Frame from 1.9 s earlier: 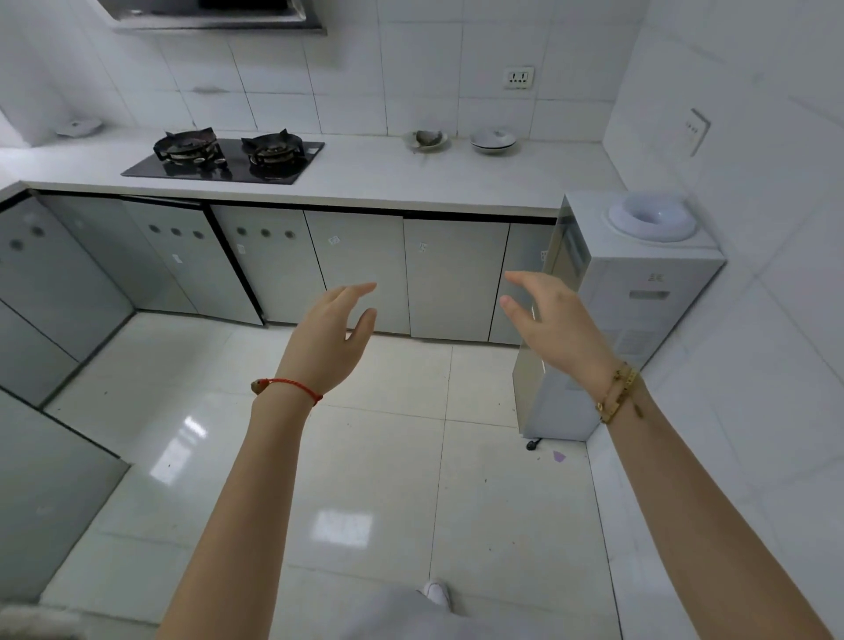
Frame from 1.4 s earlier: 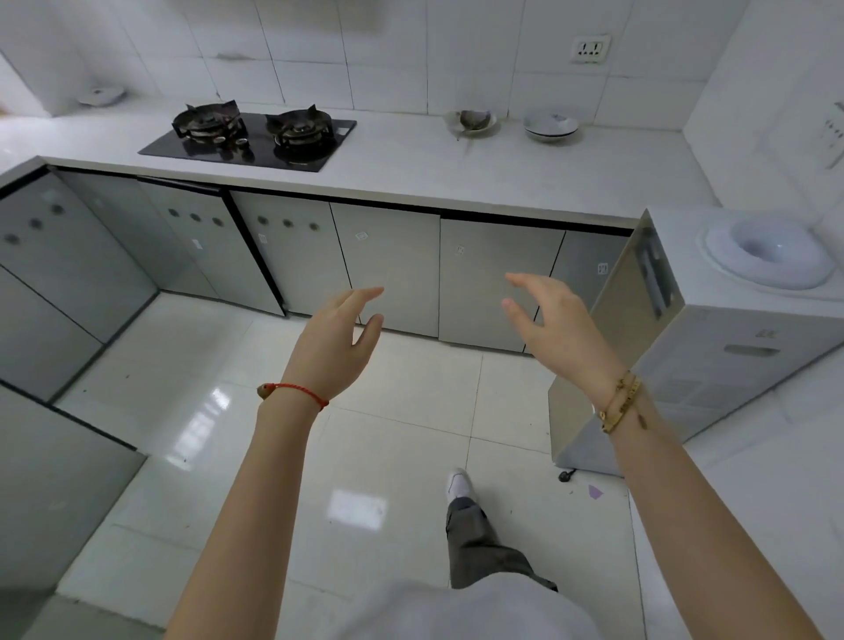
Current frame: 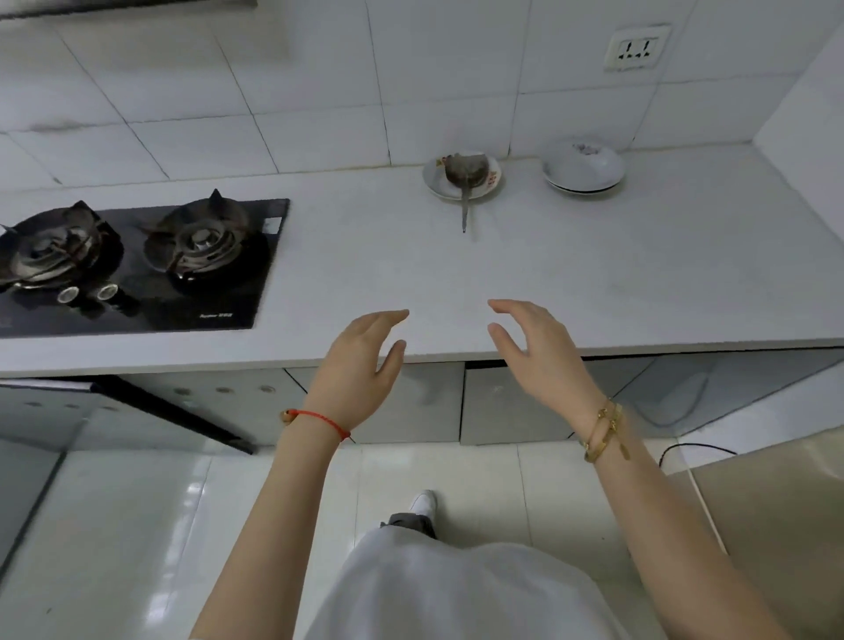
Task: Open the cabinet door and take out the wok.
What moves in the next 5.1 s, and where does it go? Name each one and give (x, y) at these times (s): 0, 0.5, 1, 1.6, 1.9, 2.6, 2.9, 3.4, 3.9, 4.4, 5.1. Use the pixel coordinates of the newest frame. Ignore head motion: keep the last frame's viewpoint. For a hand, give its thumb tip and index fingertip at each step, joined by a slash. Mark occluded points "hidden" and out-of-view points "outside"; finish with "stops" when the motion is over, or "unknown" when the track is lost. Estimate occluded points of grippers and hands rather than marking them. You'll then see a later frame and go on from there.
grey cabinet door with black trim: (527, 405) (527, 405) (527, 405) (527, 405) (527, 405) (527, 405) (527, 405) (546, 397) (542, 410) (541, 418) (547, 454)
left hand: (401, 342)/(406, 312) (396, 306)/(412, 284) (404, 355)/(419, 333) (429, 409)/(439, 392) (440, 415)/(449, 399) (453, 411)/(458, 392) (457, 409)/(462, 388) (460, 407)/(463, 386) (463, 416)/(465, 392) (473, 437)/(473, 433) (510, 489)/(501, 484)
right hand: (495, 325)/(491, 302) (480, 313)/(484, 296) (488, 356)/(491, 341) (482, 404)/(485, 395) (476, 408)/(478, 398) (476, 384)/(473, 382) (479, 373)/(472, 371) (474, 373)/(466, 369) (472, 382)/(467, 387) (485, 416)/(480, 418) (515, 477)/(534, 473)

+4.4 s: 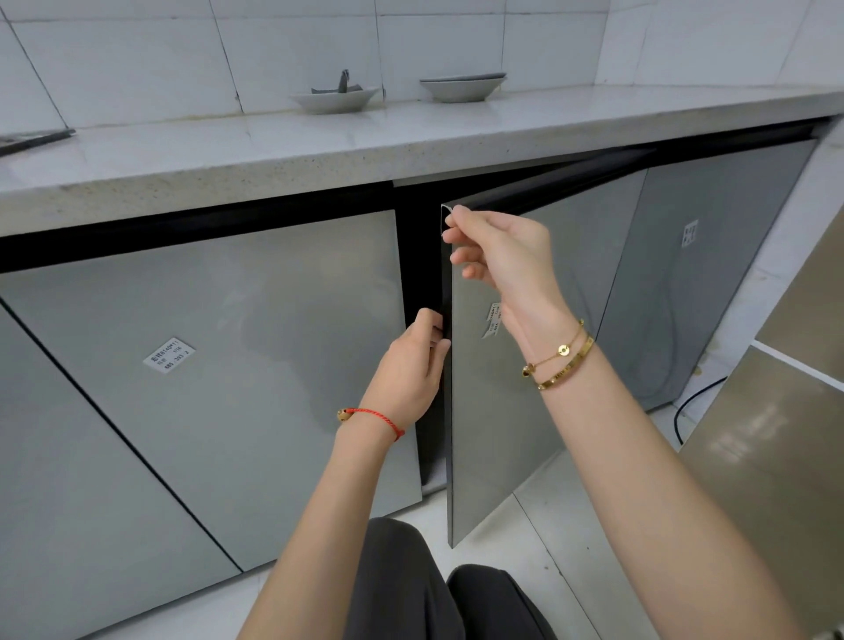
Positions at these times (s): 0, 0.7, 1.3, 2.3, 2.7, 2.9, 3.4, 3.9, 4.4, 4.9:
grey cabinet door with black trim: (534, 337) (569, 370) (633, 369) (702, 367) (699, 358) (698, 356) (698, 364) (691, 373) (735, 367) (735, 367)
left hand: (445, 339)/(442, 334) (553, 387)/(532, 382) (714, 435)/(682, 412) outside outside outside outside (777, 367)/(770, 297) (566, 323)/(568, 289) (472, 299)/(470, 293)
right hand: (457, 214)/(448, 226) (570, 246)/(604, 225) (810, 272)/(818, 246) outside outside outside outside outside (641, 253)/(635, 240) (501, 265)/(509, 254)

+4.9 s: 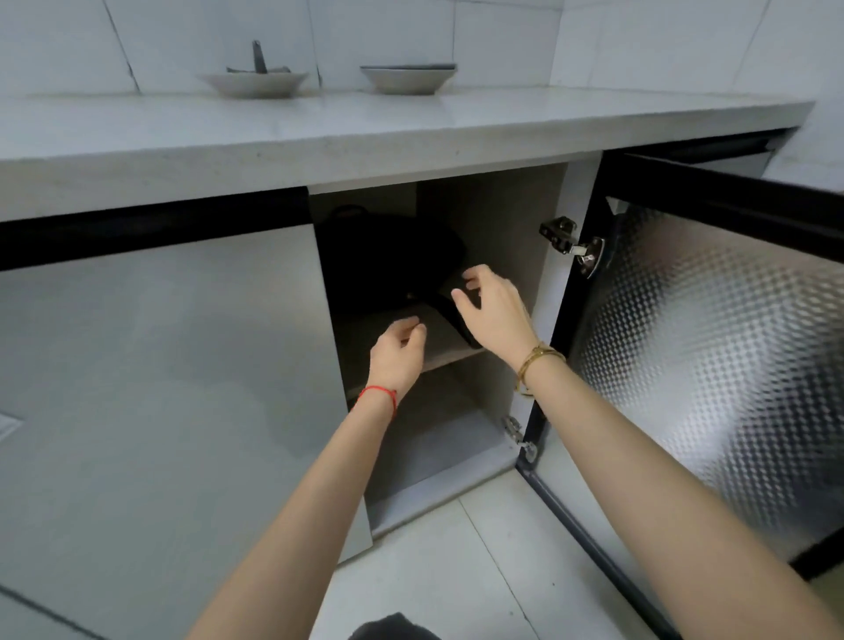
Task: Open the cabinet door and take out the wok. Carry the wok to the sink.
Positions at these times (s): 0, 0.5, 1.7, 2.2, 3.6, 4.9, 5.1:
black wok with long handle: (385, 260) (379, 260) (426, 248) (495, 230) hidden hidden hidden
left hand: (423, 329)/(421, 320) (432, 296)/(442, 298) (470, 341)/(485, 345) (533, 400)/(555, 407) unknown
right hand: (457, 289)/(465, 274) (436, 304)/(445, 314) (467, 354)/(468, 370) (521, 425)/(516, 448) unknown

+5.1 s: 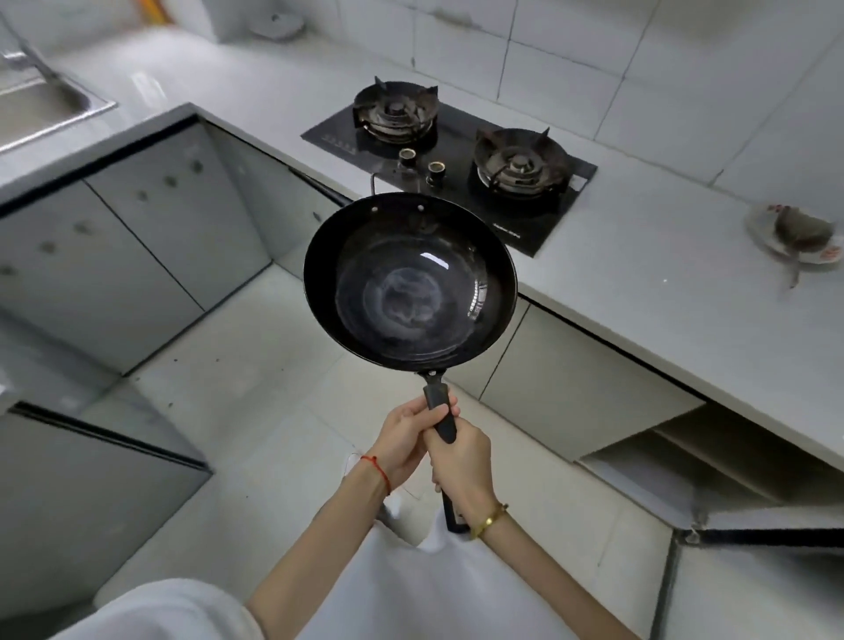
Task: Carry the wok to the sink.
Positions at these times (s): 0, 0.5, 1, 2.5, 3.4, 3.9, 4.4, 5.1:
black wok with long handle: (410, 281) (263, 179) (218, 118) (269, 18) (282, 33) stops
left hand: (448, 412)/(458, 399) (306, 282)/(316, 277) (255, 204)/(267, 203) (240, 65)/(252, 70) (247, 78)/(254, 81) (245, 79)/(258, 85) (247, 84)/(256, 88) (219, 68)/(230, 66)
right hand: (430, 426)/(428, 441) (291, 292)/(292, 307) (242, 214)/(245, 229) (230, 69)/(232, 76) (236, 80)/(238, 88) (236, 82)/(236, 91) (237, 88)/(236, 95) (254, 85)/(273, 92)

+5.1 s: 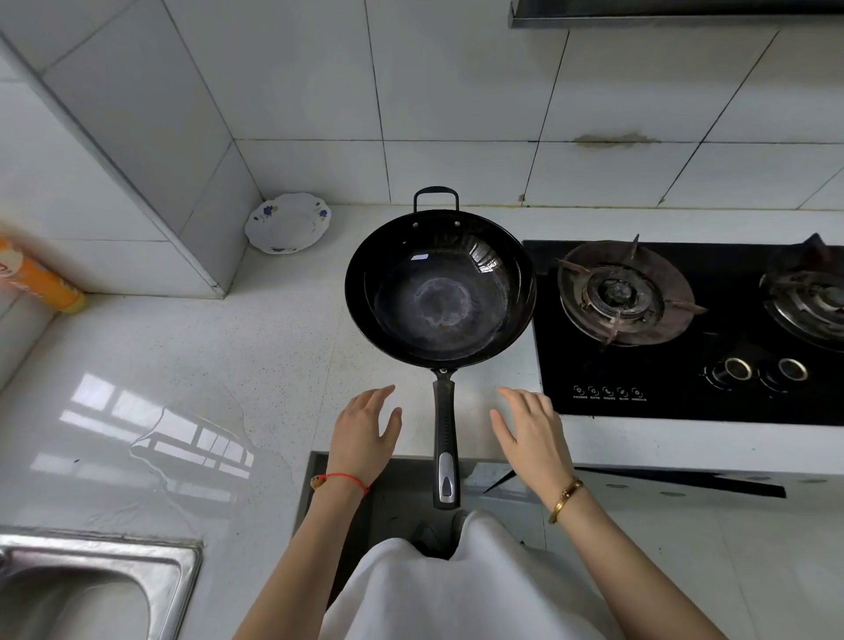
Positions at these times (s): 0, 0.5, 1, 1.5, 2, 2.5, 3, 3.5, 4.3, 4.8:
black wok with long handle: (440, 289) (440, 289) (440, 289) (440, 288) (438, 287) (409, 273) (323, 318) (218, 487) outside outside
left hand: (397, 408)/(390, 384) (400, 420)/(392, 395) (420, 394)/(412, 378) (445, 387)/(451, 403) (450, 393)/(458, 402) (440, 385)/(450, 389) (412, 414)/(421, 421) (374, 543)/(387, 537) outside outside
right hand: (497, 412)/(502, 392) (502, 416)/(506, 396) (477, 397)/(480, 384) (427, 414)/(441, 420) (433, 407)/(431, 408) (427, 404)/(426, 404) (405, 439)/(399, 445) (378, 570)/(378, 584) outside outside

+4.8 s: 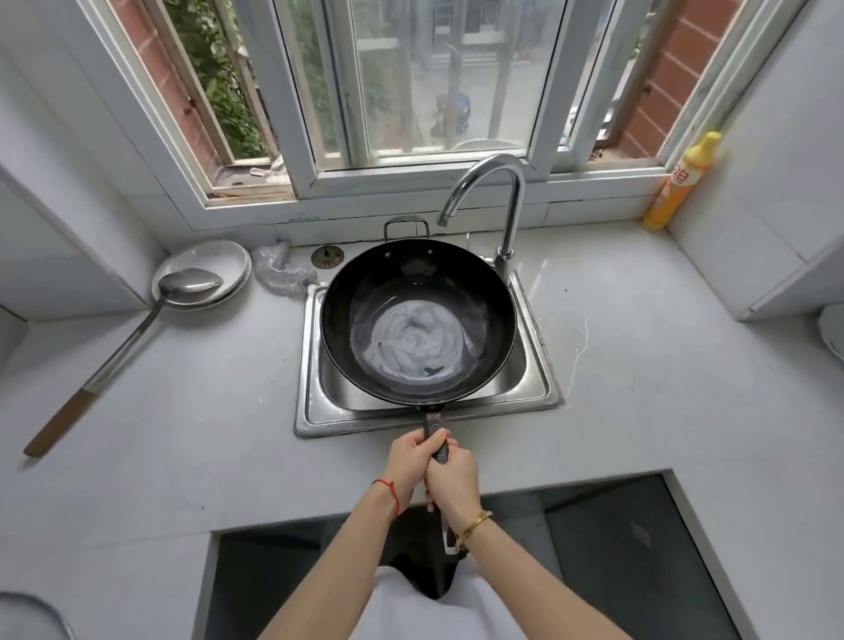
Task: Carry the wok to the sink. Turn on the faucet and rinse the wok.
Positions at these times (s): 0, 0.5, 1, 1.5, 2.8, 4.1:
right hand: (428, 453)/(422, 460) (426, 444)/(419, 449) (425, 450)/(423, 459) (444, 442)/(453, 457) (472, 264)/(469, 246) (471, 265)/(464, 244)

